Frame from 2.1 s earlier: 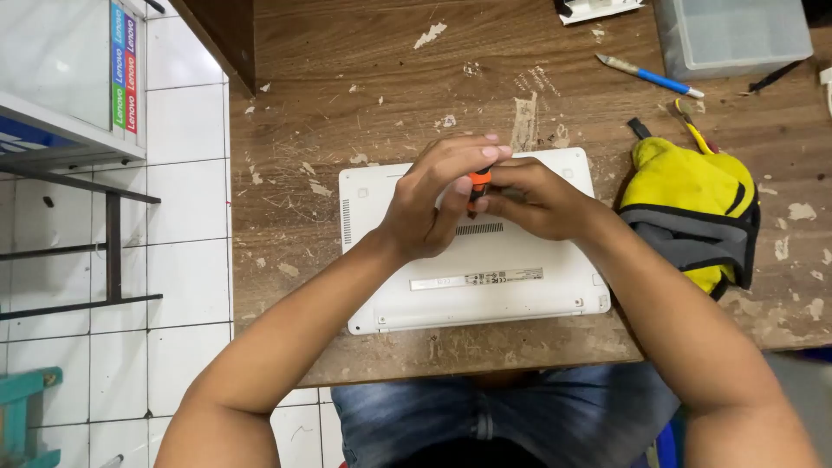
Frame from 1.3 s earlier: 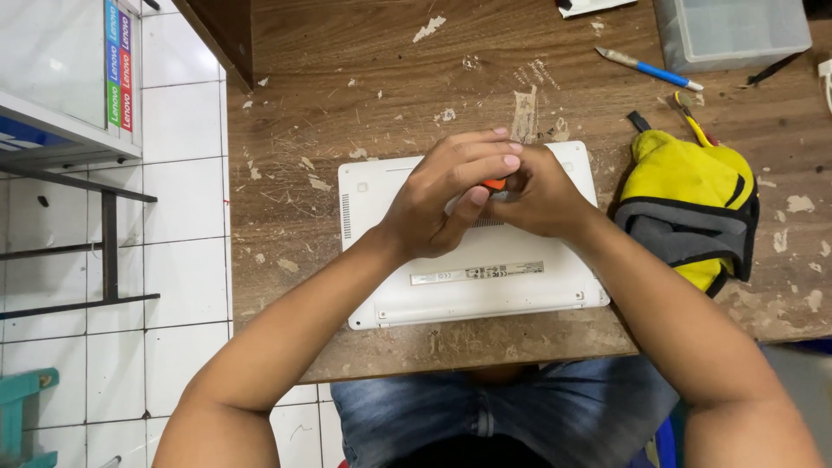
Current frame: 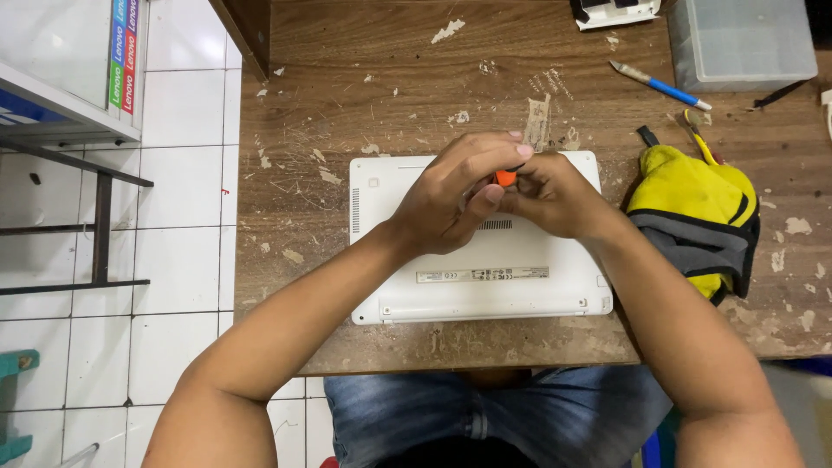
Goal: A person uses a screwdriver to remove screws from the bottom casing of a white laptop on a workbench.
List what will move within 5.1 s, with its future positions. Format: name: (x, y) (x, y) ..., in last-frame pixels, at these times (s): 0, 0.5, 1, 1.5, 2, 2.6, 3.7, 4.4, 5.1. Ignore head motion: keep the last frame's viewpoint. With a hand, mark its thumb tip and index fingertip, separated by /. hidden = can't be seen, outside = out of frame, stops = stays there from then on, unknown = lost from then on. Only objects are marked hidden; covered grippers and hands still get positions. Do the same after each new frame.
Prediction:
left hand: (499, 194)/(526, 155) (500, 194)/(527, 152) (500, 194)/(525, 152) (514, 193)/(519, 156) (519, 201)/(521, 170) (518, 197)/(523, 158) (502, 208)/(533, 156) (522, 202)/(531, 168) (520, 203)/(527, 173)
right hand: (487, 209)/(483, 194) (482, 210)/(480, 177) (484, 208)/(484, 183) (483, 210)/(477, 184) (487, 215)/(486, 193) (484, 207)/(474, 189) (486, 207)/(486, 184) (498, 211)/(497, 198) (489, 223)/(494, 207)

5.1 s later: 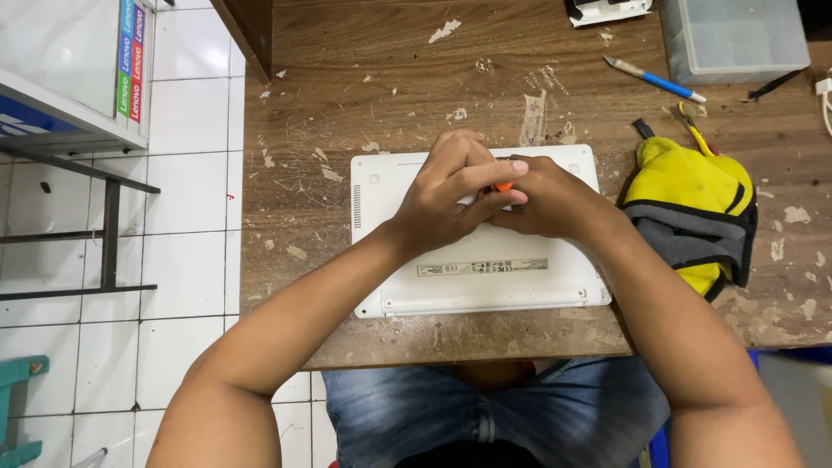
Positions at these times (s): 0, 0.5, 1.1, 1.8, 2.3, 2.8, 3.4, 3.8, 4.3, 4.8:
left hand: (516, 193)/(522, 163) (507, 188)/(522, 156) (501, 194)/(528, 164) (514, 195)/(522, 168) (495, 187)/(525, 157) (503, 193)/(518, 161) (497, 189)/(512, 158) (513, 186)/(513, 160) (512, 187)/(519, 156) (500, 183)/(523, 155)

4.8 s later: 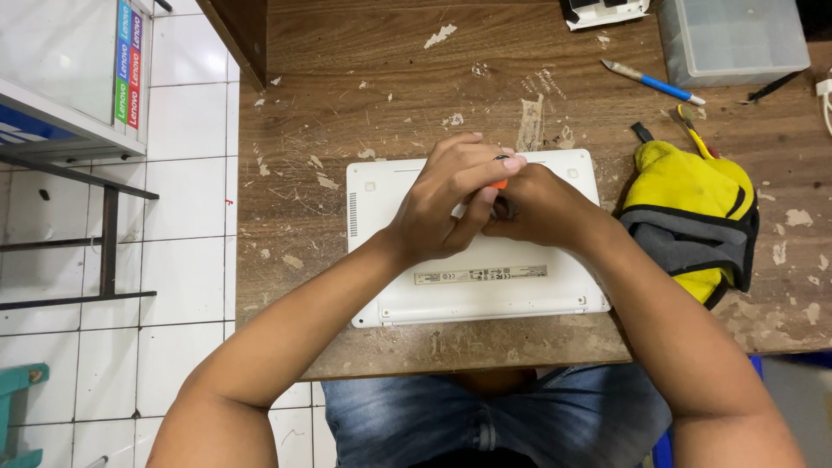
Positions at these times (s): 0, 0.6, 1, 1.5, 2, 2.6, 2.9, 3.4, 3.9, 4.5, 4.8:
left hand: (496, 192)/(519, 164) (495, 196)/(518, 164) (511, 207)/(512, 171) (513, 201)/(519, 170) (502, 198)/(524, 169) (493, 197)/(525, 169) (510, 200)/(519, 176) (490, 204)/(526, 176) (501, 205)/(523, 180) (488, 214)/(516, 178) (485, 218)/(520, 172)
right hand: (475, 226)/(478, 203) (477, 224)/(482, 203) (483, 225)/(486, 208) (483, 233)/(487, 205) (477, 231)/(480, 198) (475, 227)/(474, 195) (482, 230)/(486, 203) (472, 226)/(473, 194) (472, 226)/(476, 200) (470, 219)/(487, 202) (476, 210)/(505, 190)

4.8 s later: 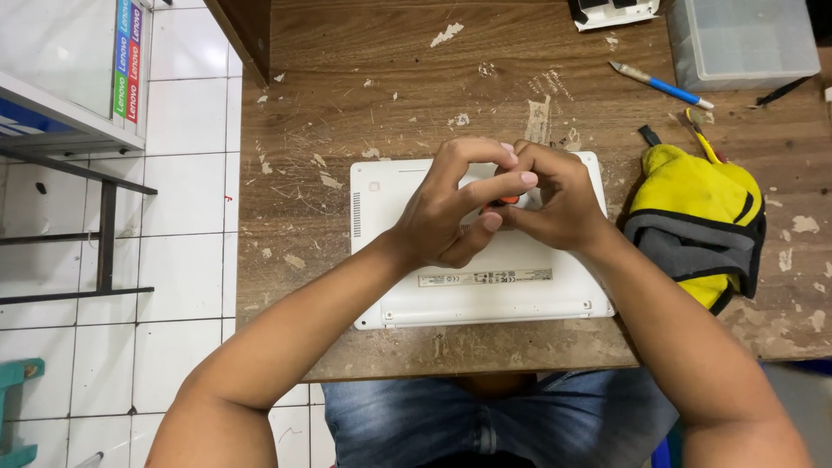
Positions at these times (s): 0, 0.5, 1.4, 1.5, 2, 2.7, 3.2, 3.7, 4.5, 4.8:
orange and black screwdriver: (508, 199) (507, 195) (504, 193) (501, 193) (511, 193) (507, 195) (509, 194) (503, 194) (492, 184) (502, 193)
left hand: (494, 222)/(531, 176) (499, 221)/(533, 170) (526, 211)/(501, 188) (524, 211)/(504, 184) (532, 213)/(513, 189) (529, 211)/(506, 193) (528, 212)/(509, 189) (525, 211)/(507, 185) (504, 204)/(520, 170) (522, 209)/(510, 180)
right hand: (482, 212)/(512, 193) (493, 207)/(507, 182) (479, 217)/(482, 205) (481, 214)/(485, 205) (484, 220)/(483, 204) (489, 217)/(485, 202) (495, 221)/(487, 204) (498, 214)/(482, 202) (494, 206)/(470, 201) (489, 215)/(479, 189)

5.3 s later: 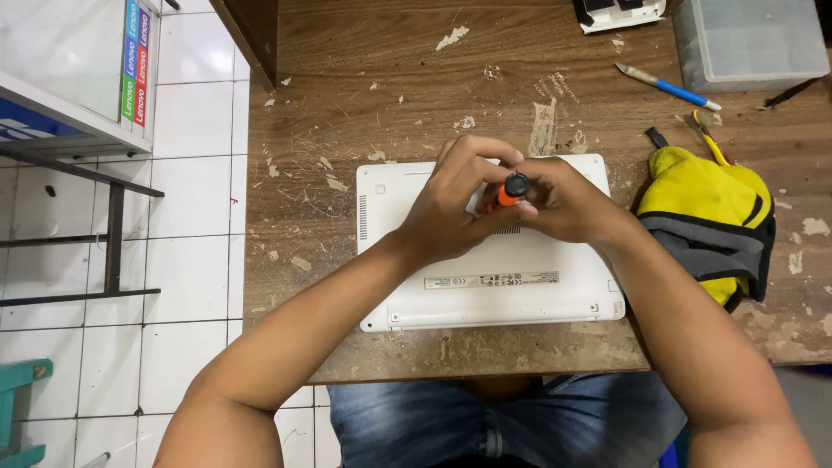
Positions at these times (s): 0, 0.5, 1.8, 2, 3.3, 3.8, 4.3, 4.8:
orange and black screwdriver: (507, 195) (510, 190) (504, 193) (513, 182) (499, 190) (515, 188) (502, 180) (501, 174)
left hand: (528, 213)/(516, 178) (527, 216)/(520, 172) (531, 210)/(524, 178) (521, 206)/(524, 168) (527, 205)/(508, 184) (531, 209)/(508, 186) (524, 194)/(512, 187) (524, 194)/(505, 187)

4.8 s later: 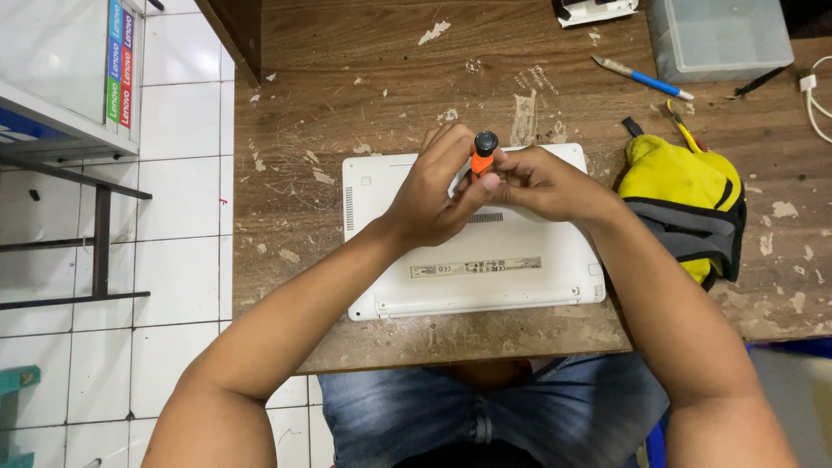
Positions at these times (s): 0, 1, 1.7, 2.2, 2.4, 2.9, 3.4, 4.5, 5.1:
orange and black screwdriver: (481, 161) (494, 165) (499, 172) (484, 160) (496, 168) (491, 164) (502, 162) (487, 168) (490, 166)
left hand: (502, 178)/(484, 173) (506, 184)/(491, 167) (507, 191)/(500, 166) (485, 169)/(492, 164) (506, 185)/(496, 163) (497, 176)/(502, 154) (492, 174)/(504, 155) (510, 183)/(479, 173) (508, 182)/(494, 153)
right hand: (475, 194)/(457, 185) (471, 209)/(460, 186) (473, 209)/(461, 190) (485, 196)/(464, 182) (470, 209)/(463, 191) (482, 203)/(470, 196) stops

